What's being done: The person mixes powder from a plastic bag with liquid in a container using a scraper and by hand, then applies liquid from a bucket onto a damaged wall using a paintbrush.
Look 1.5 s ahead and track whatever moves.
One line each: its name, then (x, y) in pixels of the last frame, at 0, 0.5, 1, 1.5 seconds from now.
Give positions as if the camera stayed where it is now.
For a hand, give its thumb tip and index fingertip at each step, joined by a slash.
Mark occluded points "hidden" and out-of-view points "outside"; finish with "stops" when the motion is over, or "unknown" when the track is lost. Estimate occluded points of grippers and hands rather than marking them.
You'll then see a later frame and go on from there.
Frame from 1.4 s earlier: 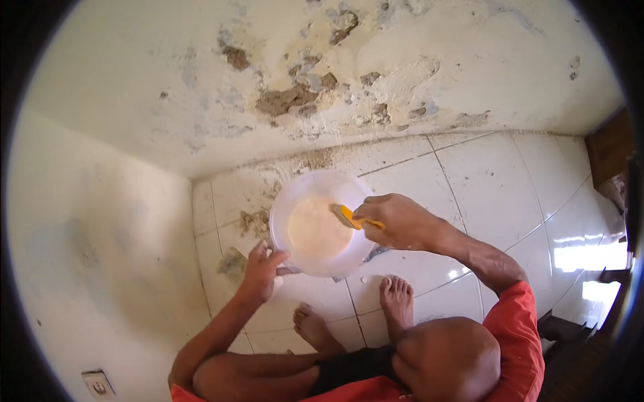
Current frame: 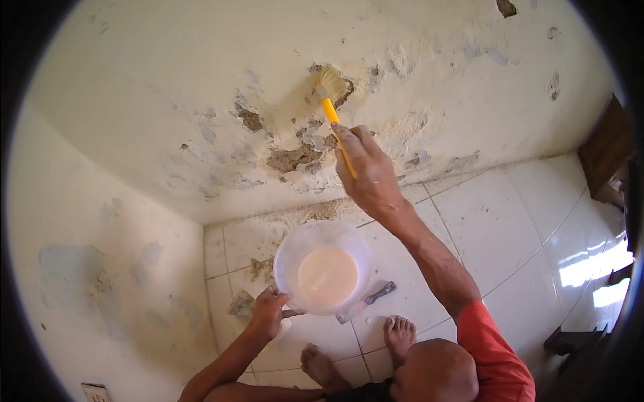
yellow-handled paintbrush: (331, 111) (331, 89) (380, 58) (314, 287)
translucent white plastic bucket: (323, 267) (319, 269) (312, 276) (315, 281)
left hand: (290, 293)/(291, 289) (285, 296)/(288, 291) (284, 306)/(284, 300) (298, 308)/(296, 304)
right hand: (343, 153)/(337, 125) (345, 136)/(341, 106) (385, 108)/(388, 75) (323, 284)/(321, 280)

